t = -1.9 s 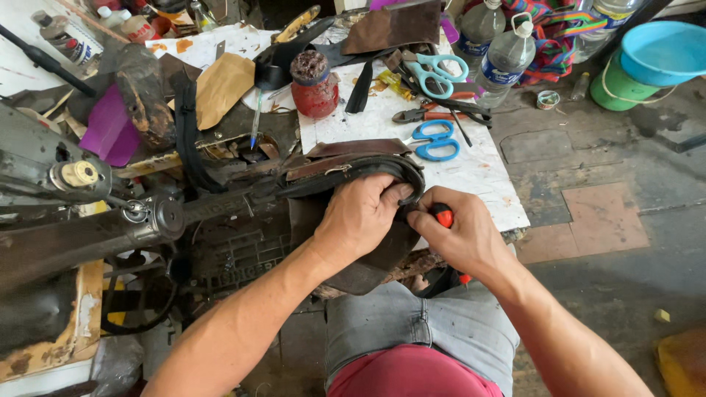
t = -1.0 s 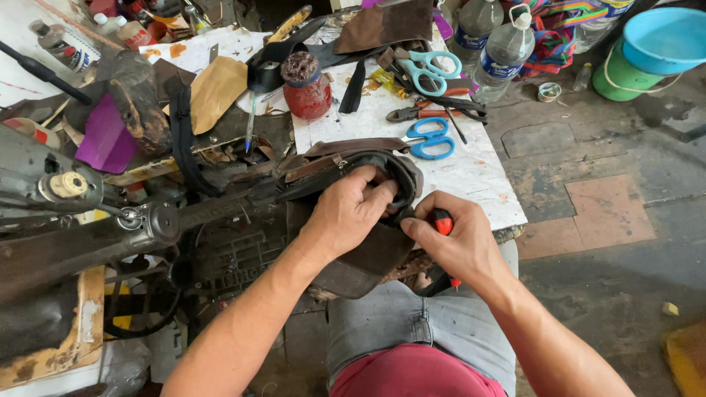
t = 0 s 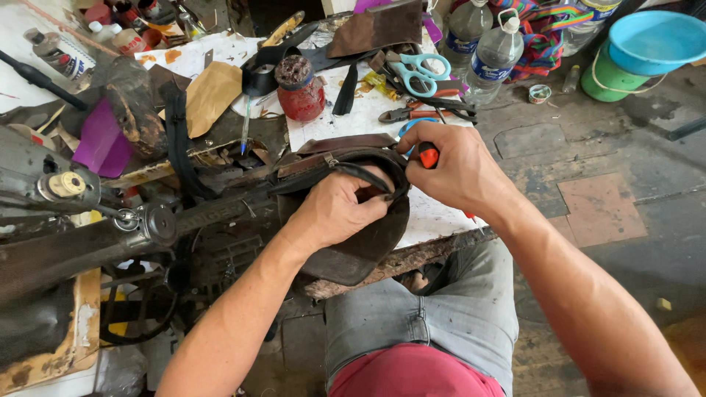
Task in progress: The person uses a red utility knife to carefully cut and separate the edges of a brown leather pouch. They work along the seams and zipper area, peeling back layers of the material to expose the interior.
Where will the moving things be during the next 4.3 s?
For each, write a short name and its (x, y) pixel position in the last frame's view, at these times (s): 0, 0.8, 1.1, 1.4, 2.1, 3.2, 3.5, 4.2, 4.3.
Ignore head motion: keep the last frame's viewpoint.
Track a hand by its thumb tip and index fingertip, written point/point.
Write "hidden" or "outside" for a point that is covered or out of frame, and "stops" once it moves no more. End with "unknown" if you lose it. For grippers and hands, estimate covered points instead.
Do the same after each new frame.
brown leather pouch: (345, 204) (348, 203) (342, 201) (341, 196) (358, 188) (344, 193) (345, 191) (350, 179) (349, 178)
red utility knife: (441, 176) (434, 183) (431, 178) (429, 166) (465, 157) (481, 148) (483, 152) (459, 219) (451, 225)
left hand: (397, 199)/(397, 192) (389, 188)/(397, 181) (389, 197)/(388, 195) (388, 201)/(395, 193) (379, 237)/(380, 244) (392, 198)/(391, 174) (387, 187)/(389, 158) (377, 167)/(371, 178) (362, 161)/(359, 180)
right hand: (416, 164)/(403, 151) (404, 186)/(397, 154) (392, 183)/(397, 151) (406, 165)/(395, 144) (432, 160)/(415, 135) (433, 152)/(431, 147) (434, 149)/(434, 137) (429, 206)/(424, 180) (417, 211)/(415, 183)

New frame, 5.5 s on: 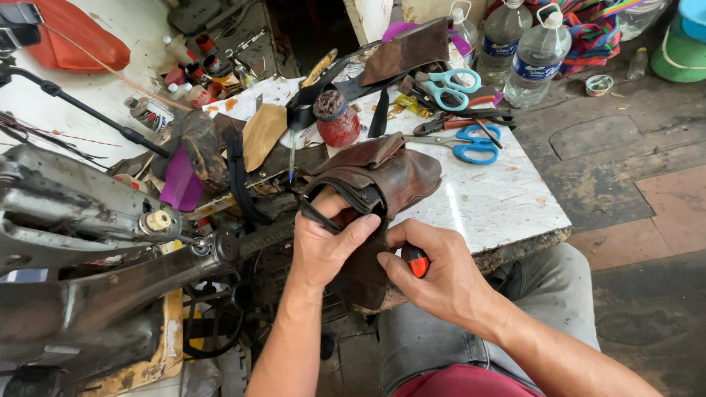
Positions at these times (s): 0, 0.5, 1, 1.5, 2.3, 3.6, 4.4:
left hand: (381, 218)/(372, 202) (344, 229)/(364, 217) (358, 239)/(370, 234) (385, 228)/(386, 219) (373, 213)/(373, 210) (384, 210)/(384, 208) (385, 213)/(382, 203)
right hand: (383, 257)/(386, 248) (376, 264)/(384, 259) (379, 265)/(387, 261) (386, 270)/(391, 266) (386, 263)/(392, 258) (393, 257)/(392, 249) (392, 259)/(391, 255)

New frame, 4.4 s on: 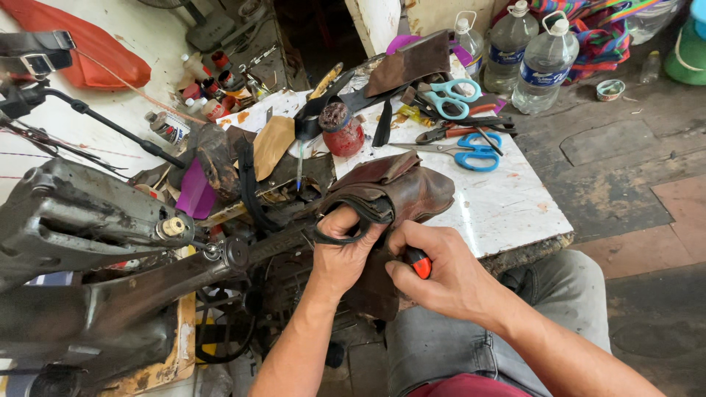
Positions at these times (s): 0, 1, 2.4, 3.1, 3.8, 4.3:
brown leather pouch: (386, 221) (370, 205) (437, 210) (434, 213) (442, 203) (430, 184)
red utility knife: (422, 266) (403, 281) (540, 285) (539, 281) (538, 251) (523, 222)
left hand: (386, 219)/(385, 210) (350, 197)/(352, 191) (426, 226)/(450, 198) (423, 216)/(433, 197) (483, 248)/(480, 169) (444, 188)/(459, 136)
right hand: (393, 264)/(392, 259) (372, 281)/(366, 257) (500, 256)/(493, 225) (499, 257)/(491, 222) (494, 218)/(484, 201) (511, 180)/(492, 135)

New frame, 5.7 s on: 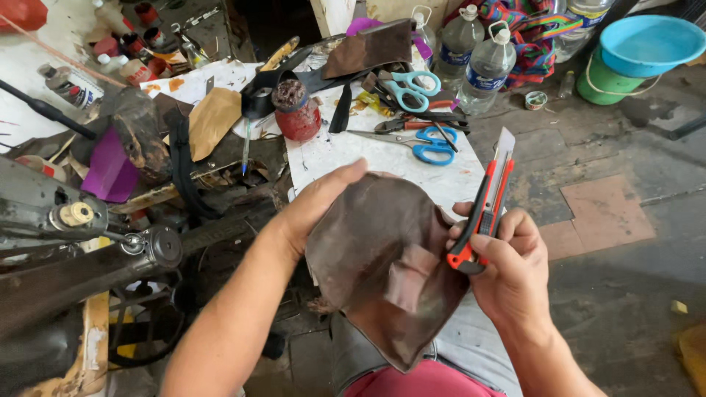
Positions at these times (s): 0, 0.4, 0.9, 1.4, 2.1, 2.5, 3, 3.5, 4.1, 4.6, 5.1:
brown leather pouch: (388, 262) (396, 271) (392, 238) (385, 242) (396, 250) (396, 254) (393, 255) (394, 258) (396, 260) (395, 259) (407, 251)
red utility knife: (484, 204) (493, 201) (492, 199) (471, 205) (529, 180) (476, 208) (462, 210) (457, 210) (482, 213) (585, 170) (488, 184)
left hand: (366, 164)/(399, 186) (308, 256)/(369, 226) (342, 184)/(359, 190) (278, 151)/(359, 160) (404, 199)/(428, 194) (410, 193)/(427, 194) (409, 193)/(429, 195) (410, 195)/(430, 195) (414, 195)/(430, 195) (411, 183)/(423, 182) (402, 148)/(414, 130)
right hand: (475, 242)/(501, 245) (465, 226)/(496, 243) (474, 234)/(508, 173) (442, 232)/(459, 207) (527, 193)/(514, 164) (471, 223)/(470, 187) (454, 221)/(450, 186) (453, 222)/(441, 189) (479, 203)/(467, 174) (546, 173)/(566, 173) (443, 192)/(450, 168)

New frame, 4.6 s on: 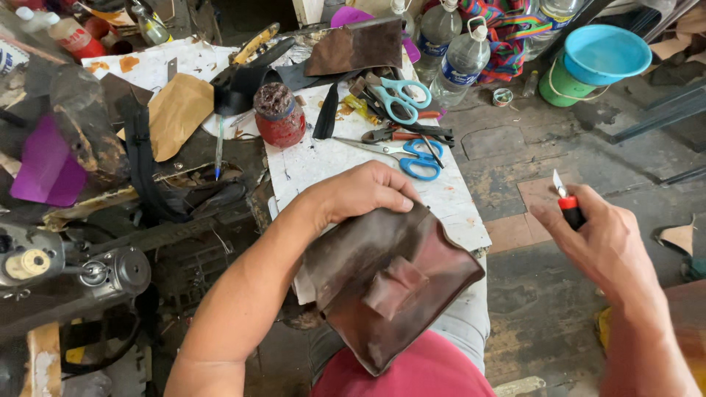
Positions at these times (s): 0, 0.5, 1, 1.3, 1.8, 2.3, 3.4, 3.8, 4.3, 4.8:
brown leather pouch: (388, 285) (402, 279) (405, 277) (399, 273) (390, 272) (391, 272) (384, 275) stops
red utility knife: (571, 210) (485, 218) (485, 211) (480, 205) (503, 221) (492, 259) (463, 263) (458, 266) (478, 259) (463, 263)
left hand: (407, 207)/(418, 206) (409, 183)/(416, 158) (296, 270)/(317, 227) (363, 295)/(371, 243) (344, 277)/(363, 248) (346, 278)/(372, 222) (344, 286)/(370, 244) (346, 286)/(370, 246) (344, 284)/(371, 237) (343, 287)/(370, 241)
right hand: (536, 209)/(552, 207) (440, 223)/(448, 198) (441, 213)/(456, 193) (434, 206)/(448, 186) (492, 227)/(478, 186) (475, 268)/(478, 225) (456, 274)/(448, 243) (457, 275)/(437, 240) (475, 267)/(461, 232) (461, 274)/(438, 242)

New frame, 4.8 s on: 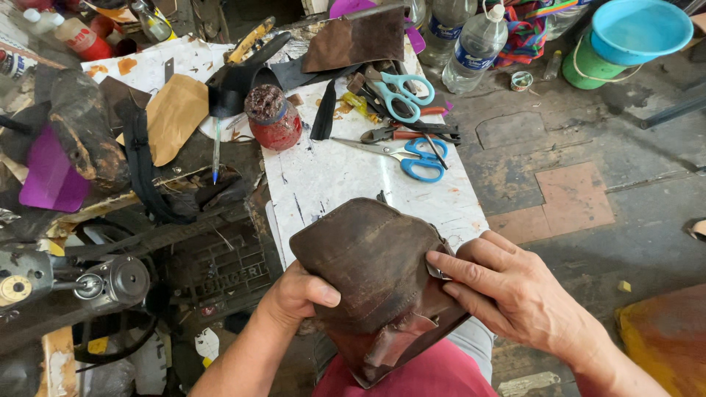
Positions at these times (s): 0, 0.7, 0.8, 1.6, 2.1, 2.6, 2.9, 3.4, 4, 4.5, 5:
red utility knife: (455, 278) (471, 275) (468, 275) (484, 273) (465, 275) (473, 274) (467, 274) (477, 275) (483, 265) (469, 273) (548, 238)
right hand: (452, 289)/(429, 255) (460, 286)/(438, 250) (458, 287)/(434, 252) (471, 285)/(449, 248) (457, 283)/(433, 255) (463, 284)/(437, 252) (457, 282)/(430, 254) (464, 286)/(440, 255) (474, 271)/(452, 239) (459, 280)/(433, 253) (515, 214)/(530, 229)

